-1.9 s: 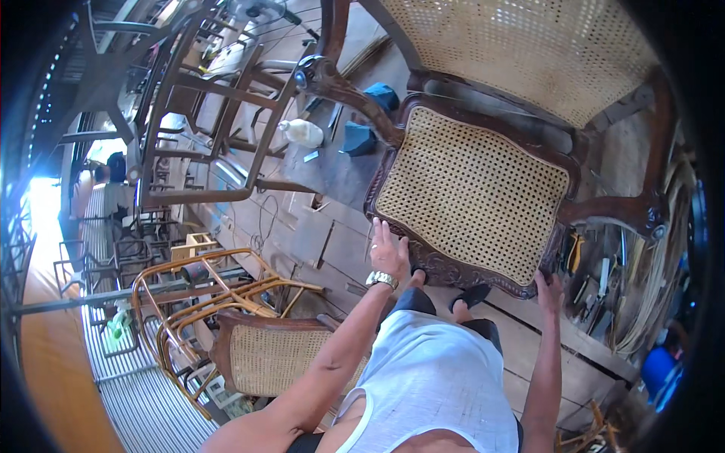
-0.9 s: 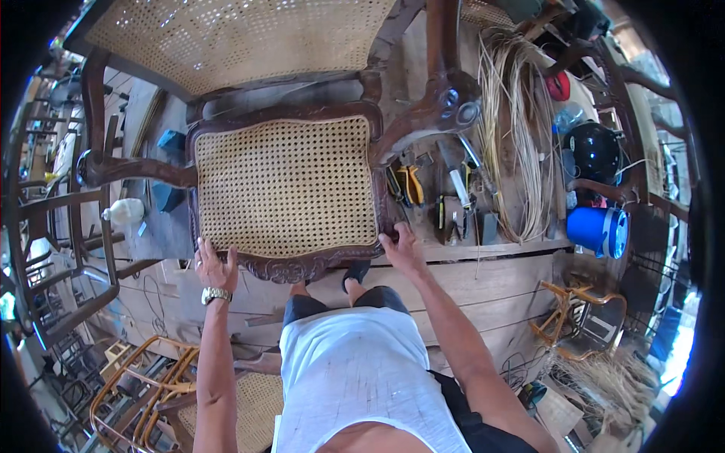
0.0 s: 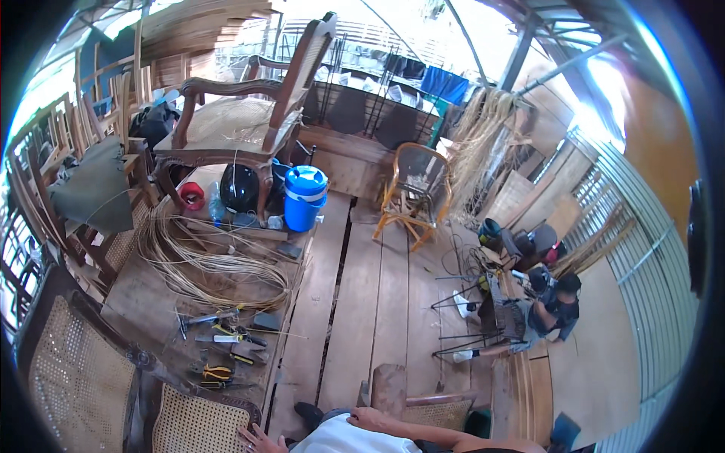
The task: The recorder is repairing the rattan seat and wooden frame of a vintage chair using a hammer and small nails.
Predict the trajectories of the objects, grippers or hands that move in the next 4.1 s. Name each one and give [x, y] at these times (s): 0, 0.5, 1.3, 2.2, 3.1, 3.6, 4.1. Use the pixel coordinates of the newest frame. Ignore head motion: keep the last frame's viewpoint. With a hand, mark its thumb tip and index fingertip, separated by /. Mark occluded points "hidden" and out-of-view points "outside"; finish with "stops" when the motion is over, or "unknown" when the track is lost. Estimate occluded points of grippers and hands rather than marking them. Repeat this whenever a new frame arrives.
left hand: [283, 435]/[253, 424] outside/[250, 439] [275, 440]/[250, 425] [290, 432]/[266, 433] [279, 418]/[256, 428] [273, 403]/[247, 407] [270, 404]/[246, 407]
right hand: [346, 419]/[353, 417] [336, 441]/[344, 436] [337, 430]/[345, 426] [326, 384]/[325, 379] [222, 311]/[220, 303] stops

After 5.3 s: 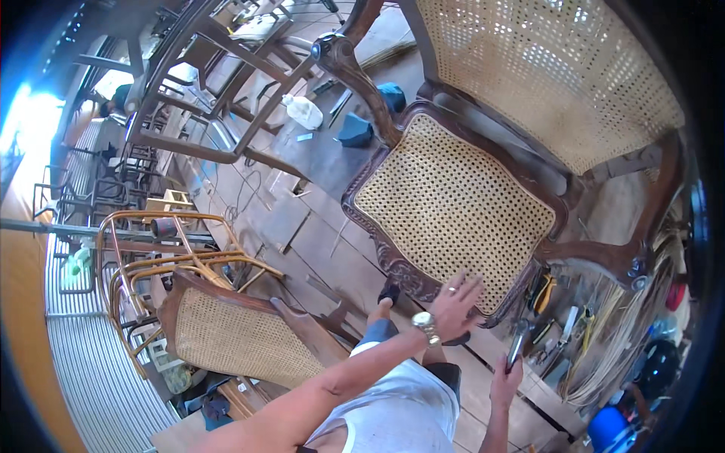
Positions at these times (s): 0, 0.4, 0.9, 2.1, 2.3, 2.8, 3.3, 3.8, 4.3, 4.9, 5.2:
claw hammer with steel shaft and black grip: [517, 345] [484, 355] [430, 312] [438, 329] [441, 337] [439, 343] [493, 355] [525, 365] [530, 352] [545, 330] [536, 325]
left hand: [476, 320]/[479, 285] [378, 261]/[373, 229] [356, 205]/[351, 194] [337, 177]/[336, 176] [337, 148]/[338, 144] [322, 140]/[322, 138] [337, 233]/[339, 228] [456, 313]/[458, 304] [481, 322]/[483, 319] [502, 312]/[501, 305] [487, 324]/[487, 317]
right hand: [504, 356]/[505, 364] [472, 363]/[471, 376] [422, 328]/[426, 346] [425, 343]/[425, 357] [429, 352]/[427, 365] [421, 353]/[421, 366] [473, 366]/[472, 380] [509, 377]/[514, 388] [518, 366]/[521, 375] [536, 348]/[542, 344] [529, 346]/[535, 338]

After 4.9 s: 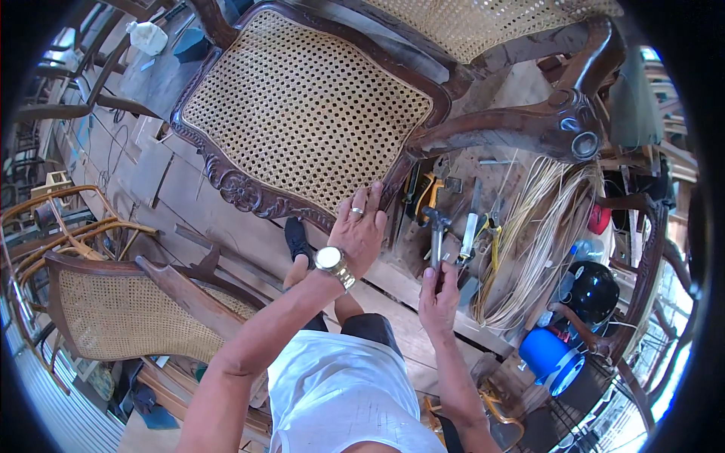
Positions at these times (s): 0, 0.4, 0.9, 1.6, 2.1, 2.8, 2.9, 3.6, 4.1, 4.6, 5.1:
claw hammer with steel shaft and black grip: [437, 243] [423, 238] [419, 252] [417, 258] [413, 260] [418, 262] [420, 262] [420, 262] [414, 258] stops
left hand: [376, 226]/[374, 218] [357, 242]/[356, 234] [325, 232]/[323, 220] [328, 239]/[334, 233] [346, 229]/[348, 222] [374, 265]/[380, 263] [376, 268]/[379, 268] [351, 265]/[353, 261] [366, 249]/[373, 241] [368, 251]/[374, 238] [376, 256]/[383, 243]
right hand: [429, 269]/[437, 264] [420, 266]/[427, 257] [418, 278]/[423, 272] [411, 285]/[417, 279] [409, 288]/[414, 281] [415, 288]/[417, 282] [416, 288]/[417, 283] [415, 287]/[418, 283] [412, 286]/[413, 281] [411, 279]/[412, 273] [413, 278]/[416, 272]

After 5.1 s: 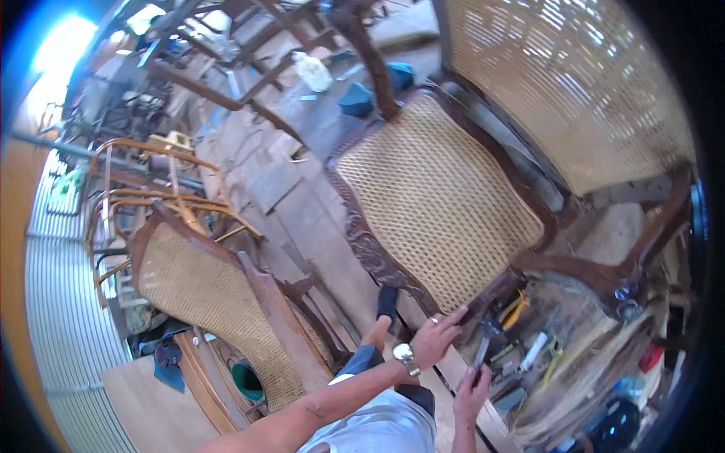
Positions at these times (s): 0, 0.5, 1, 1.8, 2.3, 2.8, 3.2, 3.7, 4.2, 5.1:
claw hammer with steel shaft and black grip: [481, 351] [473, 351] [477, 357] [482, 346] [484, 346] [486, 347] [483, 342] [480, 344] [478, 356] [543, 354]
left hand: [447, 340]/[457, 331] [439, 311]/[442, 308] [465, 278]/[466, 269] [502, 254]/[494, 248] [506, 255]/[497, 251] [477, 257]/[474, 248] [393, 157]/[388, 138] [375, 152]/[384, 127] [375, 188]/[382, 163] [519, 305]/[523, 300]
right hand: [469, 369]/[474, 364] [462, 370]/[467, 366] [465, 376]/[470, 373] [465, 365]/[468, 363] [465, 364]/[470, 363] [470, 363]/[472, 361] [466, 363]/[469, 360] [465, 363]/[468, 361] [461, 374]/[464, 372] [525, 369]/[535, 362]

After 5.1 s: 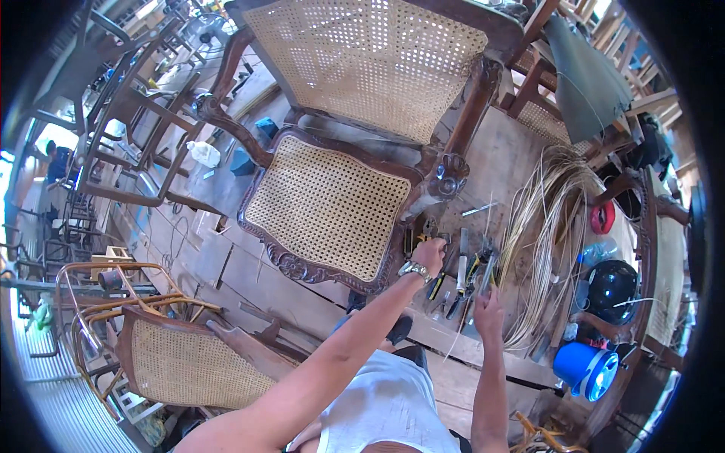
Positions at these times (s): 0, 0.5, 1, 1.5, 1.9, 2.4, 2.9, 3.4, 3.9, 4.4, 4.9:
left hand: [441, 249]/[443, 244] [380, 240]/[373, 217] [400, 207]/[407, 188] [397, 213]/[401, 190] [404, 187]/[408, 173] [409, 194]/[408, 180] [415, 193]/[405, 185] [369, 180]/[376, 169] [319, 162]/[297, 147] [371, 195]/[360, 172] [391, 208]/[386, 180]
right hand: [480, 295]/[488, 286] [541, 164]/[550, 151] [480, 99]/[519, 78] [483, 101]/[518, 77] [486, 103]/[527, 90] [490, 104]/[529, 95] [488, 104]/[529, 95] [507, 114]/[544, 113] [504, 111]/[543, 111] [498, 108]/[536, 98] [495, 106]/[533, 100]

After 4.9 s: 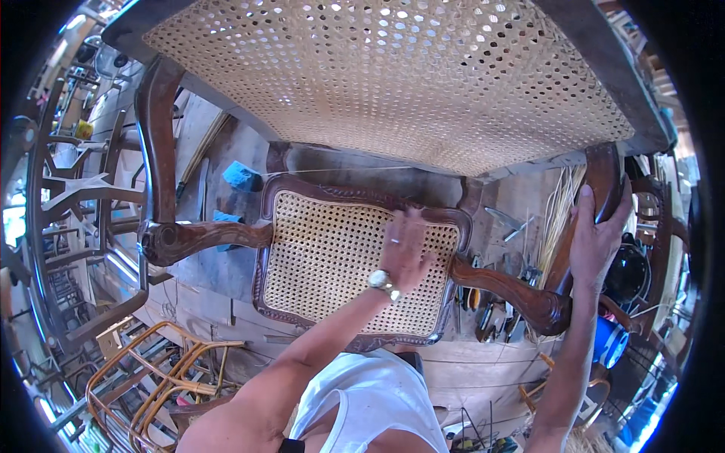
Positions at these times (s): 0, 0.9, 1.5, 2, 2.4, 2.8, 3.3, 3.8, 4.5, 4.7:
carved wooden armchair with woven rattan seat and back: [362, 217] [362, 217] [362, 217] [362, 217] [362, 217] [363, 205] [368, 189] [365, 183] [369, 185] [360, 183]
left hand: [431, 251]/[418, 217] [441, 270]/[446, 241] [428, 329]/[430, 297] [411, 347]/[407, 322] [368, 340]/[351, 321] [323, 308]/[335, 307] [330, 309]/[335, 306] [325, 327]/[330, 320] stops
right hand: [589, 184]/[621, 176] [584, 179]/[624, 171] [586, 169]/[627, 155] [569, 143]/[610, 131] [569, 147]/[606, 133] [568, 156]/[596, 140] [462, 293]/[448, 282] [450, 303]/[467, 290] [450, 308]/[448, 292] [442, 304]/[442, 288]

